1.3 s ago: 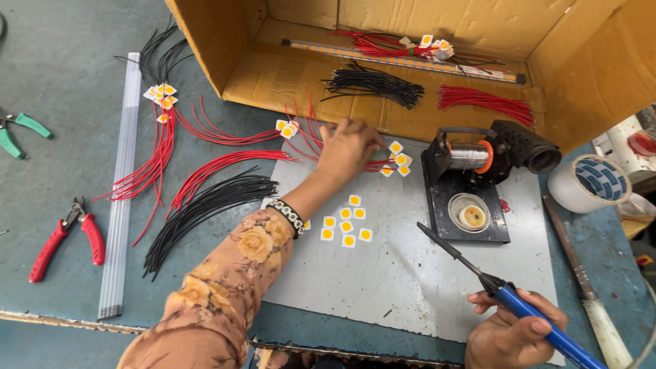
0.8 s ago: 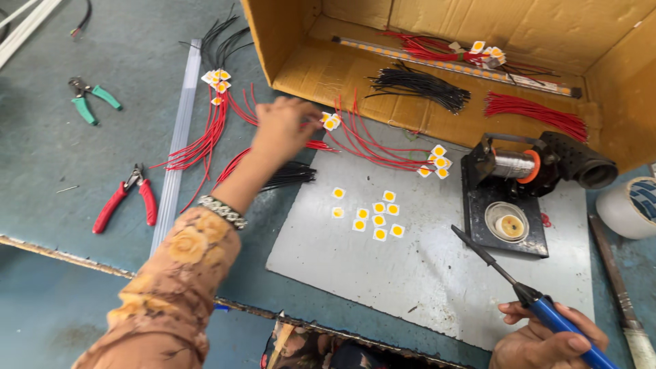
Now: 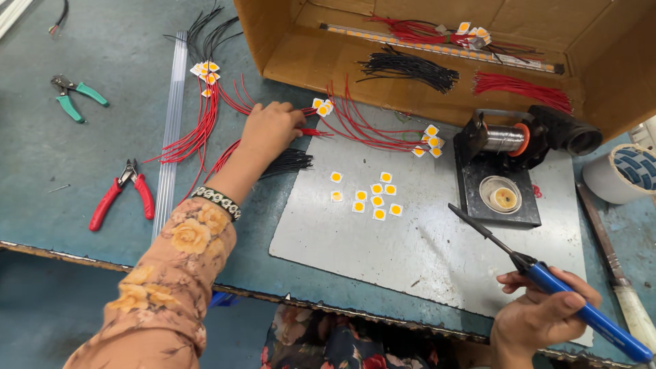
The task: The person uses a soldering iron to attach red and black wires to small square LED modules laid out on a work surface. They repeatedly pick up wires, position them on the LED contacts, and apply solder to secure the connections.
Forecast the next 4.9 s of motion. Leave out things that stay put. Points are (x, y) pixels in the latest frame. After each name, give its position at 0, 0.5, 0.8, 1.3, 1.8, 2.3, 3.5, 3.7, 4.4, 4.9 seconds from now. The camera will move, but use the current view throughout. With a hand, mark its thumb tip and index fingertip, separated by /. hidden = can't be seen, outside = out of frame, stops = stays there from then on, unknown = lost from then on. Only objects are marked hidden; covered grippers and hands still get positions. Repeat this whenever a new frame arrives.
blue soldering iron: (538, 273) (531, 271) (521, 263) (519, 258) (509, 263) (512, 243) (571, 251) (552, 249) (529, 238) (530, 245)
single red wire: hidden hidden hidden hidden (257, 114) (282, 64) (268, 192) (275, 199) (295, 165) (321, 163)
left hand: (300, 133)/(299, 124) (298, 133)/(297, 129) (295, 134)/(295, 126) (295, 115)/(296, 112) (283, 101)/(285, 100) (315, 82)/(314, 71) (317, 157)/(316, 155) (338, 179)/(334, 170) (352, 182)/(351, 167) (374, 180)/(375, 165)
right hand: (574, 298)/(555, 275) (562, 289)/(543, 267) (552, 281)/(532, 260) (561, 283)/(538, 266) (545, 252)/(516, 243) (548, 260)/(527, 243) (632, 277)/(579, 250) (615, 271)/(564, 248) (586, 256)/(544, 242) (576, 269)/(538, 256)

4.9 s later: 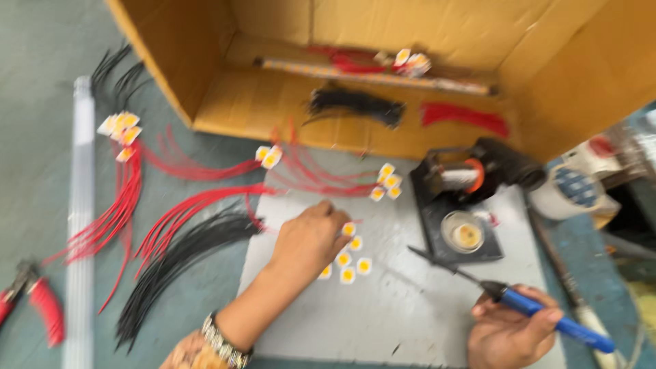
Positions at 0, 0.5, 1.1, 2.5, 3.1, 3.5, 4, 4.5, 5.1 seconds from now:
blue soldering iron: (507, 295) (494, 291) (534, 302) (539, 297) (540, 315) (515, 304) (472, 333) (455, 330) (460, 335)
single red wire: (282, 231) (277, 236) (294, 245) (316, 275) (293, 300) (284, 331) stops
small square LED module: (347, 275) (347, 275) (347, 275) (368, 303) stops
left hand: (343, 243)/(342, 225) (340, 247)/(346, 228) (349, 259)/(347, 244) (363, 299)/(370, 296) (350, 318)/(351, 312) (351, 326)/(348, 312) (353, 323)/(351, 307) stops
right hand: (556, 326)/(516, 303) (542, 322)/(522, 293) (573, 340)/(551, 310) (578, 341)/(549, 305) (595, 345)/(555, 322) (552, 315)/(529, 294) (497, 360)/(474, 330) (493, 361)/(460, 325) outside/(461, 330)

